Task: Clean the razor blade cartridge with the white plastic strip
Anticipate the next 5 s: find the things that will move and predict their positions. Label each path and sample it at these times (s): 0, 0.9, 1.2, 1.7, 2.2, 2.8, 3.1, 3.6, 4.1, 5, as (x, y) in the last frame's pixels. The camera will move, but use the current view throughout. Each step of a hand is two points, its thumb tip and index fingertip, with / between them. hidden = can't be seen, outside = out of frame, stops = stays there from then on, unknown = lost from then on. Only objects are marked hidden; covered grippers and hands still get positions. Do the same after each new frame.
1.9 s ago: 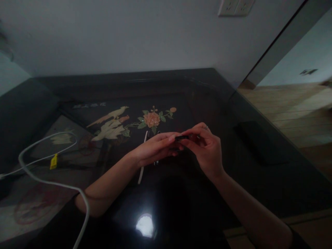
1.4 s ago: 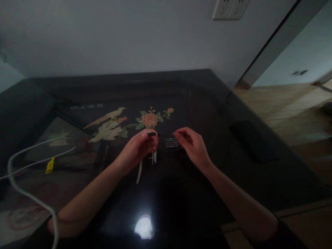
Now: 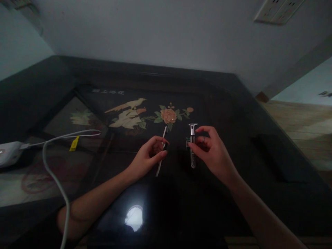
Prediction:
black and green razor cartridge: (165, 146) (167, 152) (168, 154) (168, 154) (167, 154) (168, 156) (168, 157) (167, 157) (170, 154) (169, 154)
silver razor handle: (192, 145) (180, 152) (179, 155) (179, 156) (179, 156) (178, 157) (178, 158) (179, 157) stops
left hand: (169, 151)/(167, 144) (172, 160)/(168, 146) (174, 162)/(169, 147) (174, 164)/(169, 148) (174, 164)/(169, 148) (175, 167)/(169, 151) (175, 168)/(169, 151) (175, 167)/(168, 152) (173, 163)/(172, 146) (170, 161)/(171, 147)
right hand: (188, 143)/(194, 132) (182, 157)/(175, 157) (181, 159)/(175, 157) (180, 159)/(175, 157) (181, 160)/(175, 157) (181, 160)/(174, 158) (181, 161)/(173, 159) (181, 160)/(174, 158) (183, 158)/(176, 155) (183, 158)/(176, 155)

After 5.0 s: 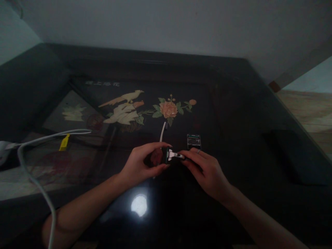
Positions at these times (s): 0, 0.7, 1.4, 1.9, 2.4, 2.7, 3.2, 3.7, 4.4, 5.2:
black and green razor cartridge: (167, 155) (168, 157) (166, 162) (167, 159) (167, 159) (168, 156) (187, 141) (211, 127) (208, 129) (206, 130)
silver razor handle: (180, 156) (180, 157) (178, 165) (178, 162) (179, 162) (181, 157) (204, 143) (224, 145) (219, 151) (215, 151)
clear plastic cartridge case: (194, 141) (194, 141) (194, 141) (194, 141) (194, 141) (194, 141) (194, 141) (194, 141) (194, 141) (189, 147)
left hand: (168, 163)/(170, 147) (169, 163)/(172, 149) (171, 176)/(174, 151) (172, 170)/(173, 148) (171, 169)/(172, 149) (171, 166)/(171, 147) (168, 158)/(169, 145) (168, 156)/(171, 148) (166, 157)/(171, 150) (167, 159)/(173, 156)
right hand: (183, 160)/(176, 156) (184, 159)/(177, 154) (179, 170)/(173, 167) (181, 168)/(174, 163) (183, 167)/(174, 161) (182, 162)/(176, 157) (198, 145)/(196, 144) (214, 137)/(216, 134) (211, 137)/(211, 137) (189, 154)/(188, 142)

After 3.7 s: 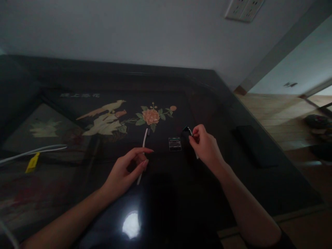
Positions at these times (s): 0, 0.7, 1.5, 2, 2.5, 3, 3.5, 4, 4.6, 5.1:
silver razor handle: (194, 143) (191, 149) (186, 148) (184, 148) stops
clear plastic cartridge case: (175, 144) (175, 144) (171, 150) (161, 163) (161, 164) (160, 164) (158, 161) stops
left hand: (148, 160)/(152, 153) (148, 161)/(152, 155) (149, 163)/(155, 160) (150, 163)/(156, 158) (152, 165)/(156, 158) (153, 165)/(157, 159) (154, 168)/(156, 166) (155, 172)/(155, 169) (154, 172)/(156, 169) (155, 174)/(159, 171)
right hand: (191, 137)/(192, 135) (189, 138)/(189, 138) (171, 156)/(170, 145) (162, 170)/(160, 157) (161, 170)/(160, 160) (163, 157)/(161, 161) (157, 165)/(160, 167) (157, 169)/(156, 170) (158, 168)/(157, 172) (154, 174)/(156, 176)

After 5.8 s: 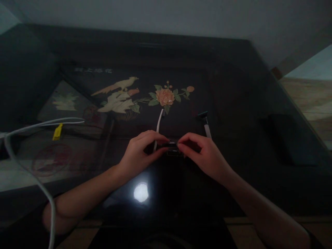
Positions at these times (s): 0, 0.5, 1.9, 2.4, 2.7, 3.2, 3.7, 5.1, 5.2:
left hand: (167, 147)/(167, 143) (168, 147)/(167, 145) (169, 155)/(174, 139) (169, 155)/(173, 139) (169, 155)/(173, 139) (170, 155)/(173, 139) (170, 155)/(173, 138) (166, 148)/(170, 133) (162, 141)/(167, 134)
right hand: (177, 146)/(177, 149) (176, 145)/(176, 145) (176, 144)/(176, 147) (176, 144)/(175, 147) (174, 143)/(175, 144) (174, 144)/(175, 144) (173, 144)/(175, 143) (176, 154)/(174, 135) (174, 156)/(172, 136)

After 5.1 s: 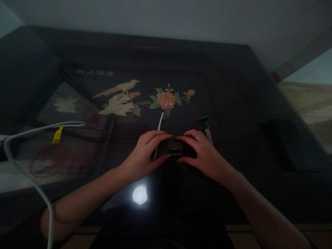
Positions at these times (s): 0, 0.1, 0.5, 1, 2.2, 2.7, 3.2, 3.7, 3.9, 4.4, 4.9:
clear plastic cartridge case: (175, 147) (175, 149) (175, 149) (178, 147) (225, 133) stops
white plastic toothbrush-like strip: (157, 139) (157, 139) (157, 140) (158, 140) (160, 140) (187, 133) (191, 133) stops
left hand: (166, 153)/(171, 137) (163, 146)/(168, 138) (157, 136)/(161, 135) (159, 137)/(162, 135) (161, 139)/(164, 138) (187, 133)/(189, 133) (194, 131)/(192, 132) (194, 130)/(193, 130) (195, 130)/(194, 129) (194, 131)/(194, 133) (194, 131)/(193, 133)
right hand: (177, 158)/(175, 139) (174, 161)/(173, 140) (170, 160)/(171, 141) (172, 154)/(174, 139) (221, 139)/(217, 128) stops

